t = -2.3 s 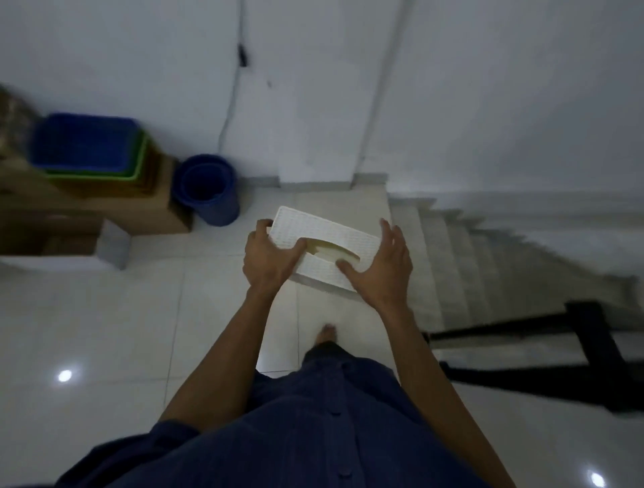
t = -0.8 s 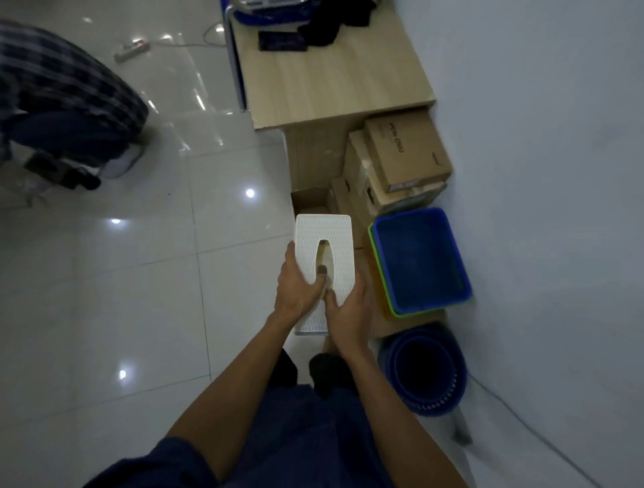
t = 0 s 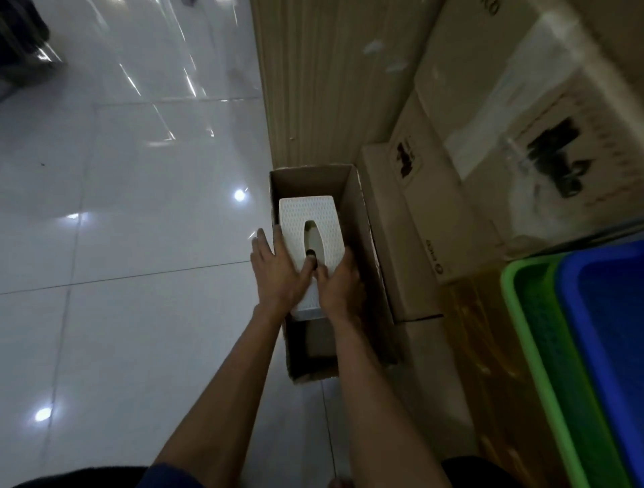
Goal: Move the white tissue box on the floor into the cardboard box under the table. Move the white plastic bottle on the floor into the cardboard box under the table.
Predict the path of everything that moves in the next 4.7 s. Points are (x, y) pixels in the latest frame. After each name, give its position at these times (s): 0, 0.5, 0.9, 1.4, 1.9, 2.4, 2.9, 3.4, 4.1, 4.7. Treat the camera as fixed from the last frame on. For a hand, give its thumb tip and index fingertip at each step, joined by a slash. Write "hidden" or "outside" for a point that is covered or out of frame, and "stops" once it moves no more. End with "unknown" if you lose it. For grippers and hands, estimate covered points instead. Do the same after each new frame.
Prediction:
left hand: (314, 254)/(274, 226) (317, 254)/(278, 221) (315, 254)/(276, 222) (44, 392)/outside unknown
right hand: (318, 261)/(348, 245) (308, 252)/(332, 241) unknown

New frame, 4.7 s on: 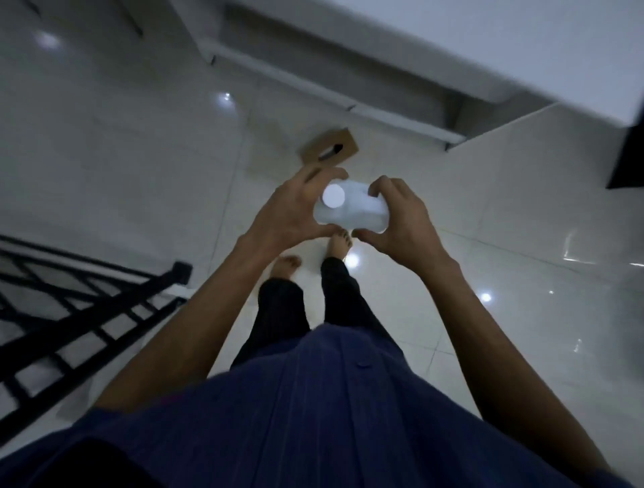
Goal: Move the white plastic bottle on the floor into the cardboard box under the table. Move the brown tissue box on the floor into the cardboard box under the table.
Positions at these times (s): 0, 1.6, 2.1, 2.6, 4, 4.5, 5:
white plastic bottle: (351, 206) outside outside outside outside stops
left hand: (345, 228)/(339, 179) outside unknown
right hand: (353, 236)/(371, 199) outside unknown

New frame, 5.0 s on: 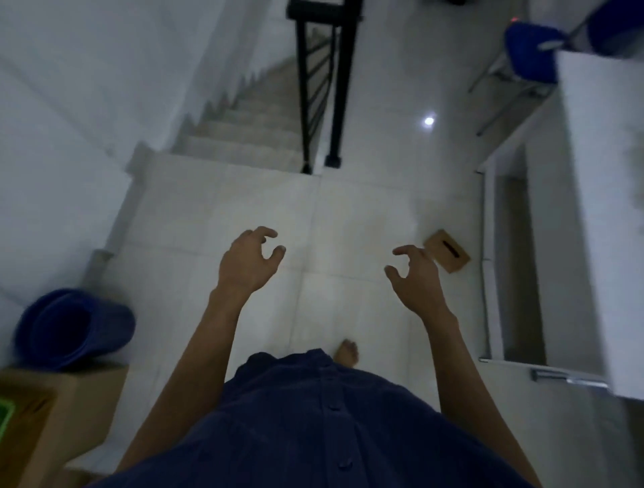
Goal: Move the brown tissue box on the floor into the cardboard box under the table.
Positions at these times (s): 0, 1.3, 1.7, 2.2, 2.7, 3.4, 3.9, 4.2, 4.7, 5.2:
brown tissue box: (447, 251) (452, 246) (453, 239) (500, 143) (356, 165) (118, 355) outside outside outside outside
left hand: (283, 248)/(276, 236) (446, 245)/(450, 226) (459, 244)/(456, 221) (515, 146)/(492, 108) (367, 174)/(317, 162) (122, 348)/(58, 413) outside outside outside outside
right hand: (387, 270)/(394, 256) (448, 257)/(467, 243) (452, 250)/(468, 235) (502, 168)/(518, 132) (383, 207)/(385, 145) (128, 338)/(93, 315) outside outside outside outside

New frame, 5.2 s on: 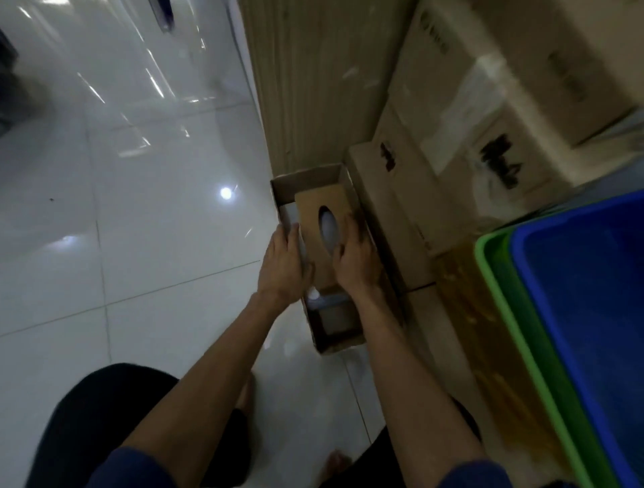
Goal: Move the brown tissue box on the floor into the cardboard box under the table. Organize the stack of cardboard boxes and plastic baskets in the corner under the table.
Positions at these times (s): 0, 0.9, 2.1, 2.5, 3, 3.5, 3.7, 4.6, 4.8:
brown tissue box: (326, 233) (301, 234) (306, 246) (292, 233) (284, 240) stops
plain PICO cardboard box: (411, 196) (411, 196) (411, 196) (411, 196) (411, 196) (413, 184) (414, 190) (408, 178) (406, 177)
left hand: (315, 257)/(294, 224) (305, 256)/(290, 232) (328, 268)/(318, 230) (340, 265)/(325, 224) (386, 200)/(374, 145) (417, 107)/(401, 113) (425, 98)/(414, 97) (454, 140)/(415, 97) (462, 202)/(432, 133)
right hand: (336, 237)/(351, 211) (307, 230)/(319, 205) (327, 269)/(343, 267) (345, 271)/(368, 265) (388, 238)/(431, 238) (394, 219)/(448, 242) (395, 224)/(450, 240) (409, 198)/(478, 226) (417, 218)/(474, 232)

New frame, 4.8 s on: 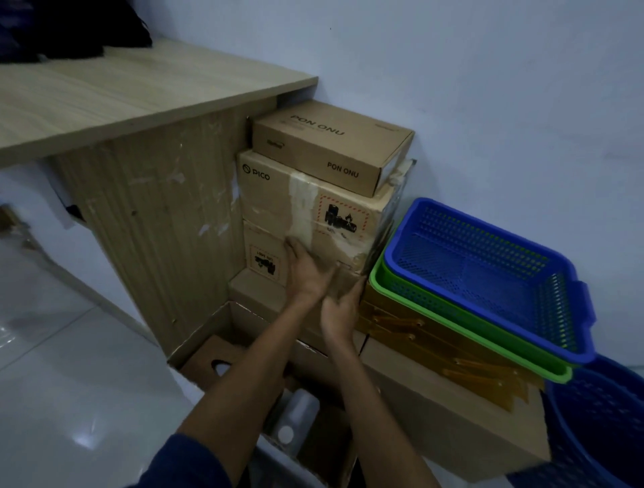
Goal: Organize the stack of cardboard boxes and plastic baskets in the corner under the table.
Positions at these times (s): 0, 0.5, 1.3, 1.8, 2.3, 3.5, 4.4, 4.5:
taped PICO cardboard box: (312, 206) (312, 206) (312, 208) (308, 210) (298, 202) stops
stack of rectangular plastic baskets: (478, 292) (478, 292) (478, 292) (478, 292) (478, 292) (468, 291) (458, 287) (458, 287)
left hand: (343, 262)/(291, 234) (340, 239)/(282, 216) (331, 204)/(289, 153) (330, 209)/(293, 162) (403, 308)/(363, 270) (422, 318)/(374, 267) (395, 400)/(405, 355) (403, 414)/(404, 366)
right hand: (325, 291)/(365, 275) (345, 245)/(366, 223) (348, 200)/(379, 169) (369, 213)/(380, 192) (603, 355)/(616, 343) (515, 349)/(572, 335) (509, 441)/(540, 441) (508, 441)/(541, 441)

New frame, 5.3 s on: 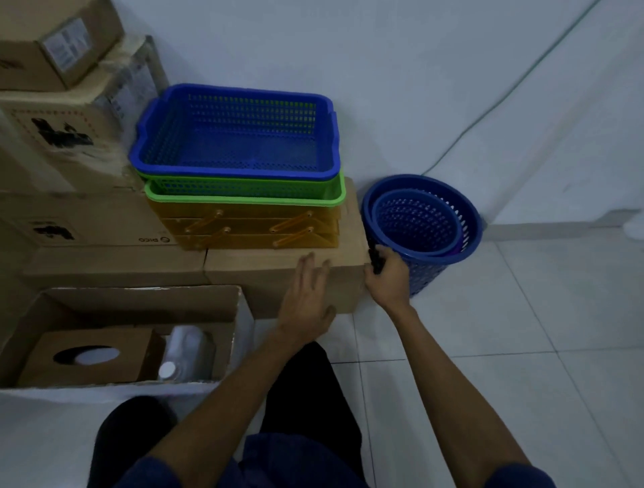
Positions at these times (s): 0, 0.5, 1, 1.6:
left hand: (333, 308)/(325, 260) (364, 278)/(366, 239) (368, 285)/(365, 237) (327, 263)/(327, 214)
right hand: (368, 264)/(379, 247) (408, 262)/(405, 251) (402, 255)/(397, 243) (324, 222)/(362, 176)

